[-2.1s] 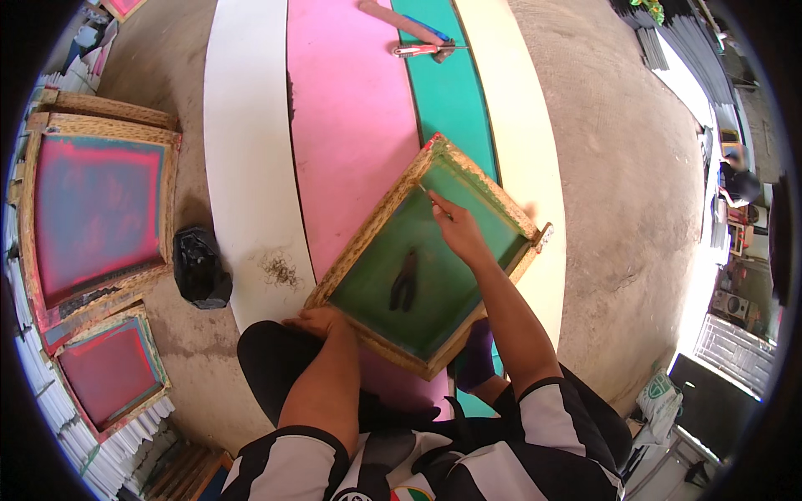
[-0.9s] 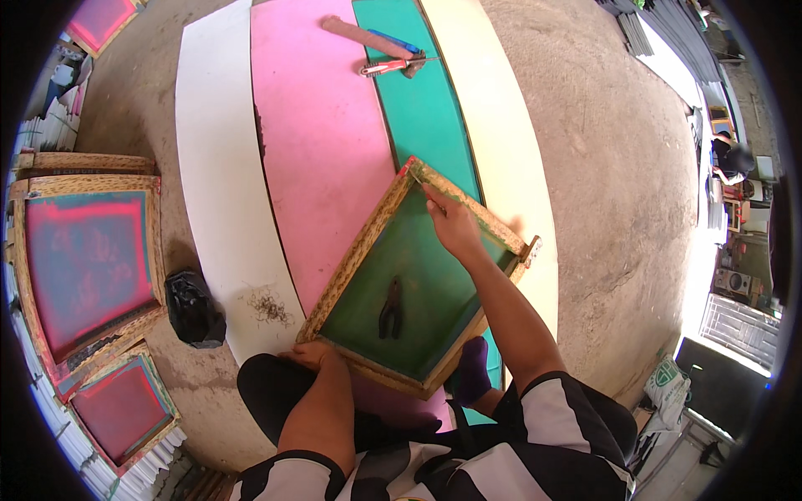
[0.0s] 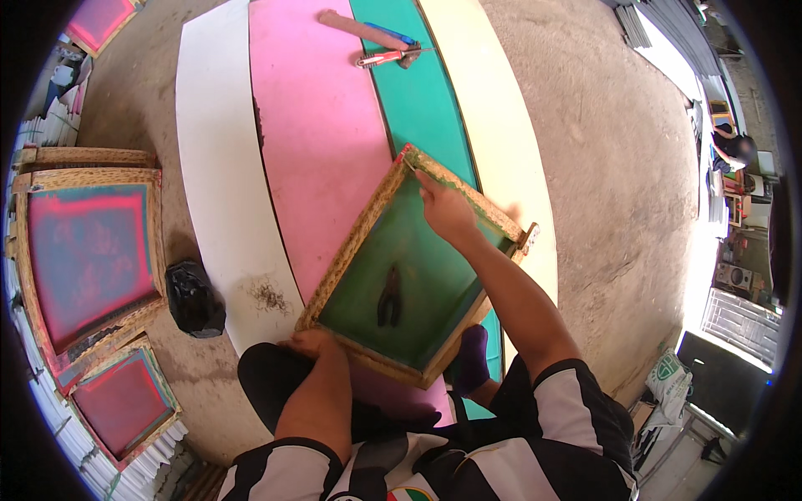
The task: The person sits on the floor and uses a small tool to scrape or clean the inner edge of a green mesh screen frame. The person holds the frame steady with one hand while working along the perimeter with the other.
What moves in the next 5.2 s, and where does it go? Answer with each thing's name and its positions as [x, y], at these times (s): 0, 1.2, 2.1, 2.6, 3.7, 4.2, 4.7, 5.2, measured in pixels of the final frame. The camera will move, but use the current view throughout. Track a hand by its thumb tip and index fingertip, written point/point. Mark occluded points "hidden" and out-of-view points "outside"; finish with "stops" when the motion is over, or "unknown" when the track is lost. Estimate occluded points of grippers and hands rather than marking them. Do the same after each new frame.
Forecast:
small thin scraping tool: [417, 175] [423, 181] [428, 187] [418, 182] [409, 194] [409, 183] stops
right hand: [423, 195]/[420, 178] [428, 192]/[424, 174] [422, 194]/[424, 174] [422, 187]/[420, 175] [407, 195]/[413, 177] [400, 202]/[412, 181] [398, 199]/[411, 176] [402, 205]/[412, 180]

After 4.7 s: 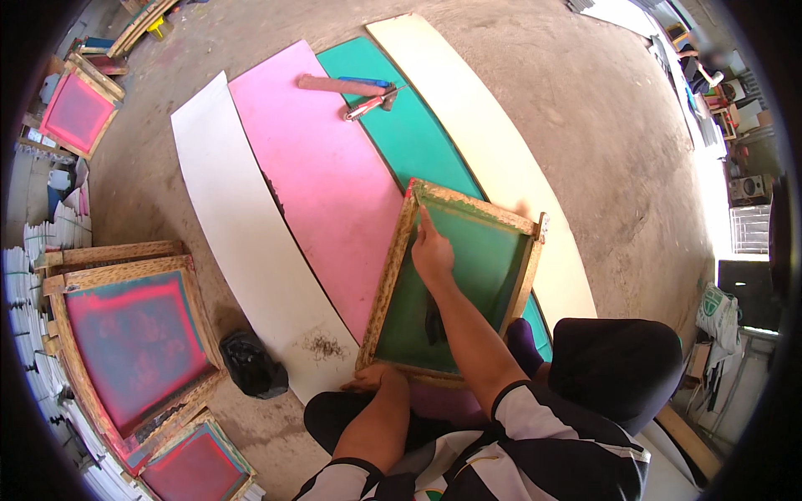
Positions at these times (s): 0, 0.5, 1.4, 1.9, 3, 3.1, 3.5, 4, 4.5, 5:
left hand: [360, 371]/[348, 376] [353, 374]/[339, 382] [352, 378]/[336, 389] [364, 374]/[353, 378] [355, 373]/[339, 381] [356, 373]/[340, 380] [356, 375]/[341, 382] [358, 374]/[342, 380] [361, 373]/[350, 380] [354, 375]/[339, 381]
right hand: [412, 228]/[416, 203] [417, 232]/[419, 207] [413, 223]/[416, 204] [419, 222]/[423, 203] [414, 221]/[417, 203] [412, 211]/[415, 193] [420, 227]/[420, 207] [420, 219]/[420, 202] [415, 225]/[417, 203] [407, 222]/[412, 202]

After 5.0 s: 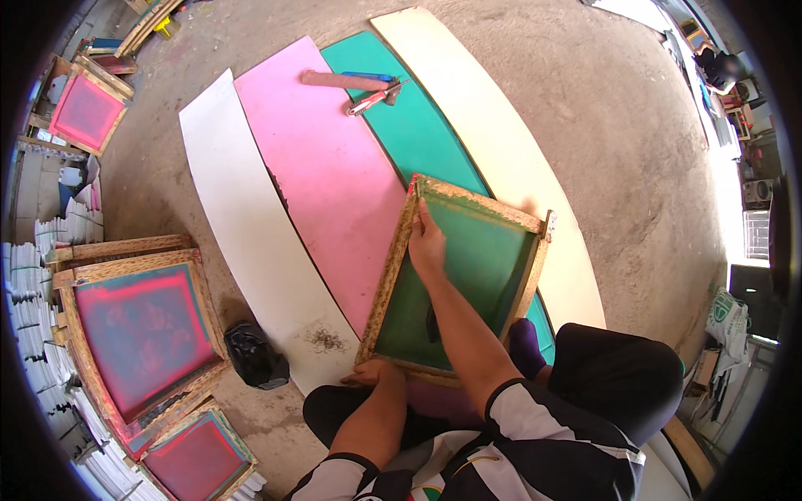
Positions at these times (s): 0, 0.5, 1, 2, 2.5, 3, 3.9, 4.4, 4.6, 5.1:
wooden frame with green mesh: [457, 281] [462, 281] [465, 280] [461, 280] [453, 281] [456, 283] [449, 281] [450, 281] [447, 282] [439, 282]
small thin scraping tool: [420, 208] [428, 207] [438, 207] [431, 208] [440, 207] [443, 198] stops
right hand: [419, 219]/[426, 199] [431, 220]/[432, 199] [432, 220]/[434, 198] [430, 215]/[430, 198] [442, 216]/[441, 196] [449, 209]/[443, 193] [448, 207]/[442, 192] [451, 209]/[441, 192] [442, 198]/[432, 186] [453, 202]/[441, 190]

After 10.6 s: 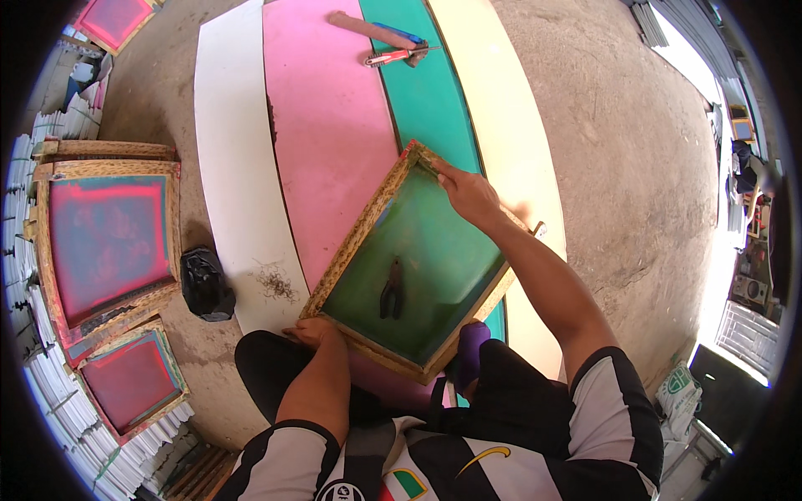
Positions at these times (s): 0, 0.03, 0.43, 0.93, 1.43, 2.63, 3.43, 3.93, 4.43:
right hand: [439, 174]/[436, 155] [439, 174]/[436, 158] [436, 179]/[432, 162] [440, 182]/[434, 166] [435, 177]/[431, 164] [435, 181]/[435, 163] [431, 186]/[430, 166] [426, 179]/[426, 164] [431, 181]/[428, 171]

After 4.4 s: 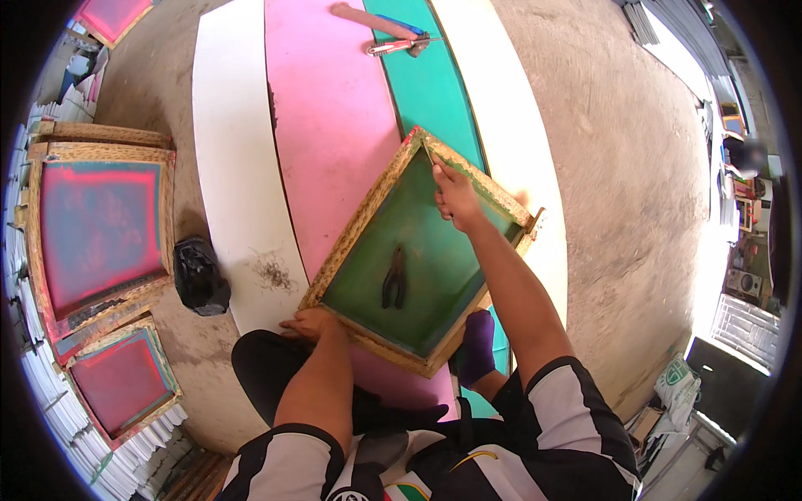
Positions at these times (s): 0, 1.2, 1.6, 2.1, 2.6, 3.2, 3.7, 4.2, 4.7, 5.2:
left hand: [297, 315]/[284, 322] [294, 316]/[280, 322] [299, 315]/[284, 320] [297, 317]/[284, 323] [312, 323]/[296, 325] [297, 321]/[283, 326] [298, 319]/[283, 325] [303, 322]/[289, 326] [306, 323]/[297, 325] [297, 329]/[283, 330]

